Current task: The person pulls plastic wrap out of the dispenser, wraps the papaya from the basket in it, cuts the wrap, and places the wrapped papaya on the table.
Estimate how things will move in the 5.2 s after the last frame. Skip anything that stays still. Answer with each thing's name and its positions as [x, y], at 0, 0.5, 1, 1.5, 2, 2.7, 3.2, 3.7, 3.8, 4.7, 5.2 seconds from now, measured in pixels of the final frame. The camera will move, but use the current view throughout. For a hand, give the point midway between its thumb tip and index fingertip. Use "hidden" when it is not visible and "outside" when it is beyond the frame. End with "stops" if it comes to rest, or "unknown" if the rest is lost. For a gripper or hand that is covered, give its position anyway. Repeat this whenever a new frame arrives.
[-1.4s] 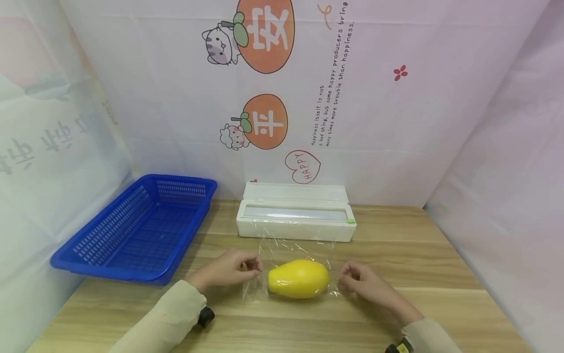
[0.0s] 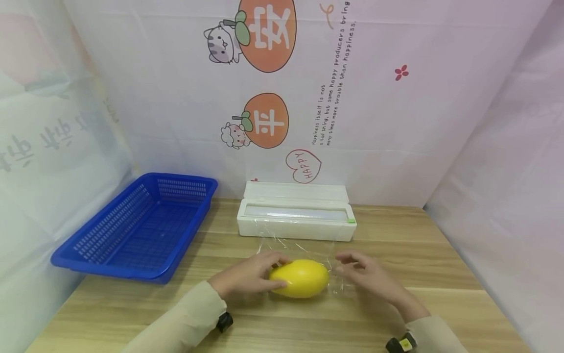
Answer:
yellow papaya: [300, 278] [299, 278] [297, 284] [296, 279] [297, 275] [297, 269] [295, 264] [296, 259] [297, 257] [297, 245] [296, 241]
clear plastic wrap sheet: [298, 264] [300, 261] [296, 258] [292, 254] [293, 251] [296, 248] [295, 246] [296, 243] [295, 242] [297, 238] [296, 236]
left hand: [295, 272] [297, 272] [293, 274] [290, 262] [295, 278] [297, 273] [294, 266] [293, 260] [292, 259] [288, 245] [290, 242]
right hand: [342, 264] [321, 272] [320, 274] [321, 267] [320, 265] [316, 268] [314, 268] [314, 260] [314, 257] [316, 244] [315, 241]

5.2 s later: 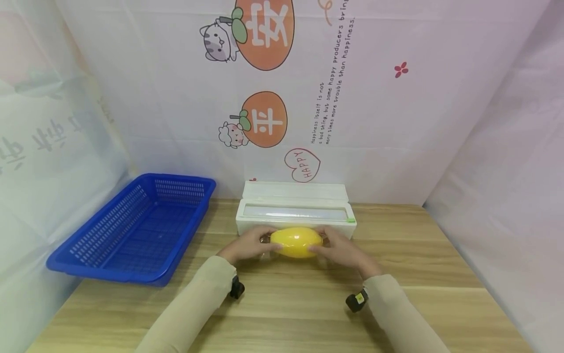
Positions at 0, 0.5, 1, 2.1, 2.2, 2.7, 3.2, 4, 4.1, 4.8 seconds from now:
clear plastic wrap sheet: [296, 240] [296, 240] [297, 240] [281, 240] stops
left hand: [289, 242] [289, 240] [292, 241] [288, 235] [289, 232] [327, 226] [354, 217] stops
right hand: [315, 241] [314, 240] [323, 234] [350, 214] stops

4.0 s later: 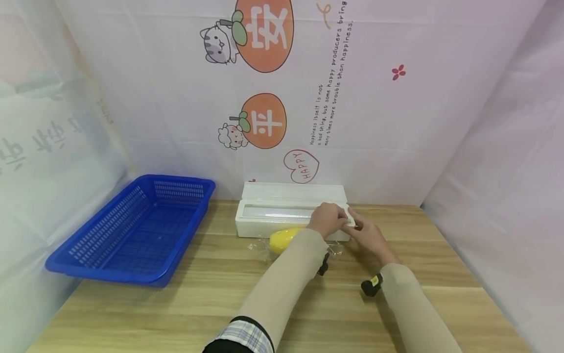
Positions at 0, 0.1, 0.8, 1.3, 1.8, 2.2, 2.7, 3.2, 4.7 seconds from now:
left hand: [353, 221] [353, 221] [353, 220] [349, 221] [345, 221] [338, 221] [337, 221] [334, 221] [310, 220]

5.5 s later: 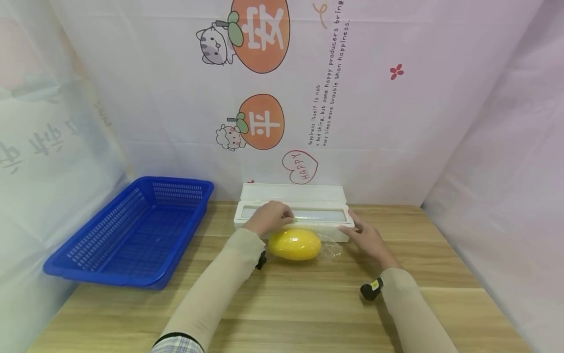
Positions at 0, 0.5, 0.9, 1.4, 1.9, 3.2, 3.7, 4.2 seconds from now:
green slide cutter: hidden [284, 219] [273, 218] [266, 218] [264, 218] [255, 218] [250, 219] [246, 218]
left hand: [299, 221] [288, 221] [278, 220] [270, 220] [270, 220] [260, 219] [254, 219] [250, 219]

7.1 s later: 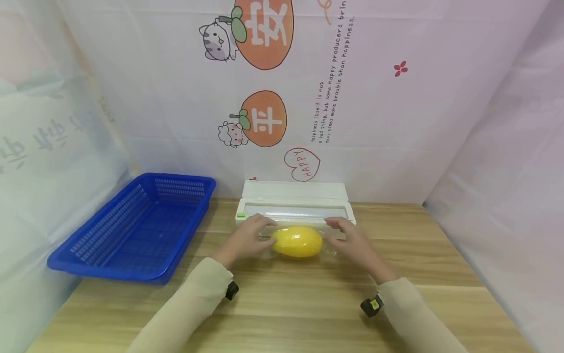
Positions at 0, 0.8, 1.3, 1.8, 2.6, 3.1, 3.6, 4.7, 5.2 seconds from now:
yellow papaya: [296, 241] [297, 243] [298, 249] [299, 254] [300, 271] [300, 266] [300, 261] stops
clear plastic wrap sheet: [296, 240] [297, 240] [298, 244] [299, 250] [300, 269] [300, 266] [300, 262] stops
left hand: [282, 233] [292, 244] [292, 250] [294, 257] [295, 266] [295, 259] [291, 249] [304, 254] [301, 259]
right hand: [329, 227] [314, 243] [315, 249] [317, 254] [319, 268] [322, 260] [322, 255] [317, 251] [314, 259]

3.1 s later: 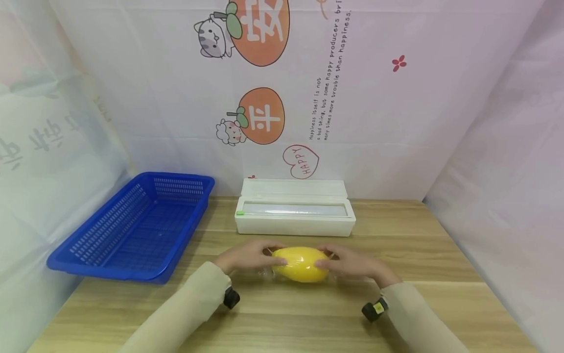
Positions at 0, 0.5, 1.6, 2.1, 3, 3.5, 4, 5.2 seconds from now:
yellow papaya: [300, 264] [300, 258] [300, 255] [299, 259] [299, 253] [298, 252] [300, 253] [302, 262]
left hand: [294, 257] [290, 247] [303, 252] [300, 257] [295, 247] [289, 244] [304, 261] [300, 255]
right hand: [321, 258] [322, 253] [316, 248] [314, 257] [314, 249] [313, 246] [312, 246] [310, 249]

